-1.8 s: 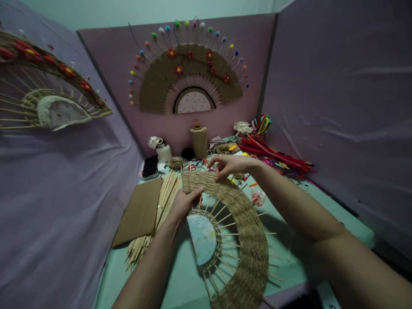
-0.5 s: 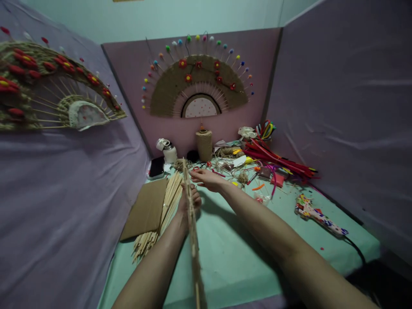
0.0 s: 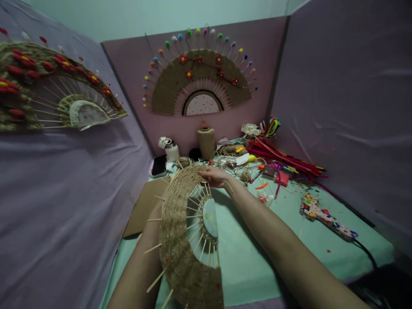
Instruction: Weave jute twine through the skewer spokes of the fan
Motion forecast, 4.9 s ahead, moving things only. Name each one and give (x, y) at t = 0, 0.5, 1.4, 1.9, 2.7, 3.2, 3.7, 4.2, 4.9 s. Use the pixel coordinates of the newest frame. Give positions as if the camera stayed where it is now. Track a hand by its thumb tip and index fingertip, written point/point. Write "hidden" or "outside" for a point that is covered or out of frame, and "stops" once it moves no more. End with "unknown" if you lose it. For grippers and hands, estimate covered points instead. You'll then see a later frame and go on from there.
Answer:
right hand: (197, 174)/(196, 172) (203, 170)/(207, 170) (209, 158)/(206, 154) (204, 174)/(197, 173) (208, 173)/(199, 177) (208, 174)/(200, 179) (207, 177)/(200, 179) (221, 176)/(203, 171) (205, 180)/(205, 181)

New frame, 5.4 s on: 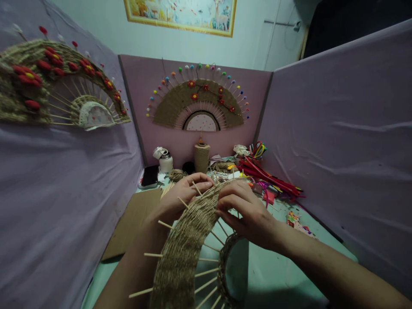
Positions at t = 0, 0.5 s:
left hand: (214, 183)/(212, 185) (210, 180)/(212, 176)
right hand: (221, 211)/(220, 212) (250, 228)/(254, 238)

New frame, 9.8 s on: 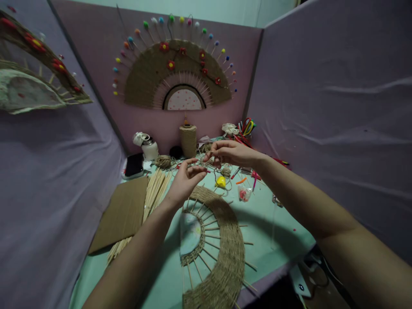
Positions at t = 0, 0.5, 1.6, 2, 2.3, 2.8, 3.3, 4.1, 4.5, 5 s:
half-woven jute fan with skewer spokes: (215, 244) (215, 244) (215, 244) (215, 244) (215, 244) (215, 244) (216, 246) (224, 239) (228, 237) (228, 237)
strand of jute twine: (205, 163) (204, 170) (219, 134) (206, 155) (191, 172) (195, 168) (198, 186) (216, 173) (218, 154) (207, 155)
left hand: (206, 172)/(199, 161) (209, 171)/(211, 174) (174, 190)/(171, 194) (191, 176)/(192, 182) (192, 173)/(195, 176) (188, 170)/(187, 177) (189, 182)/(184, 175) (195, 170)/(205, 167) (193, 168)/(202, 166) (190, 164)/(202, 161)
right hand: (213, 154)/(215, 154) (211, 152)/(211, 151) (265, 85)/(258, 89) (222, 144)/(229, 144) (188, 178)/(186, 177) (201, 169)/(204, 170) (207, 189)/(208, 192) (221, 173)/(218, 177) (226, 147)/(227, 152) (208, 147)/(211, 150)

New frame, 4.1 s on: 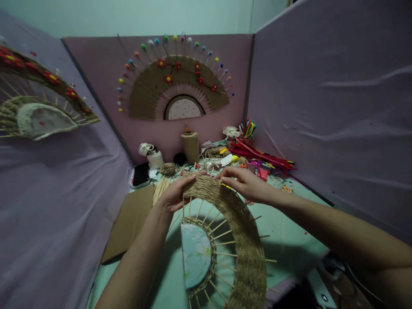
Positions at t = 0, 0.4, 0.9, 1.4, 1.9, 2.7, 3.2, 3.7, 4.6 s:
strand of jute twine: (216, 179) (217, 160) (206, 162) (203, 166) (200, 162) (205, 165) (200, 169) (198, 169) (203, 168)
left hand: (196, 177)/(206, 173) (194, 175)/(203, 172) (190, 172)/(203, 167) (191, 173)/(202, 169) (184, 167)/(202, 169) (187, 170)/(200, 167) (189, 172)/(201, 168) (192, 175)/(203, 173) (190, 180)/(199, 174)
right hand: (221, 178)/(219, 182) (224, 153)/(225, 158) (206, 154)/(209, 157) (200, 162)/(204, 164) (200, 154)/(203, 155) (206, 159)/(209, 162) (199, 167)/(202, 169) (198, 165)/(200, 167) (202, 156)/(203, 162)

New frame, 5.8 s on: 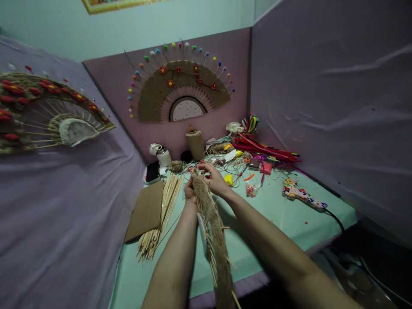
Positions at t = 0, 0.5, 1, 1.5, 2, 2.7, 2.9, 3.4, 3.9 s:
half-woven jute fan with skewer spokes: (214, 236) (222, 232) (227, 231) (224, 233) (227, 234) stops
strand of jute twine: (201, 171) (207, 171) stops
right hand: (199, 177)/(196, 169) (202, 180)/(200, 173) (204, 179)/(206, 173) (208, 176)/(209, 169) stops

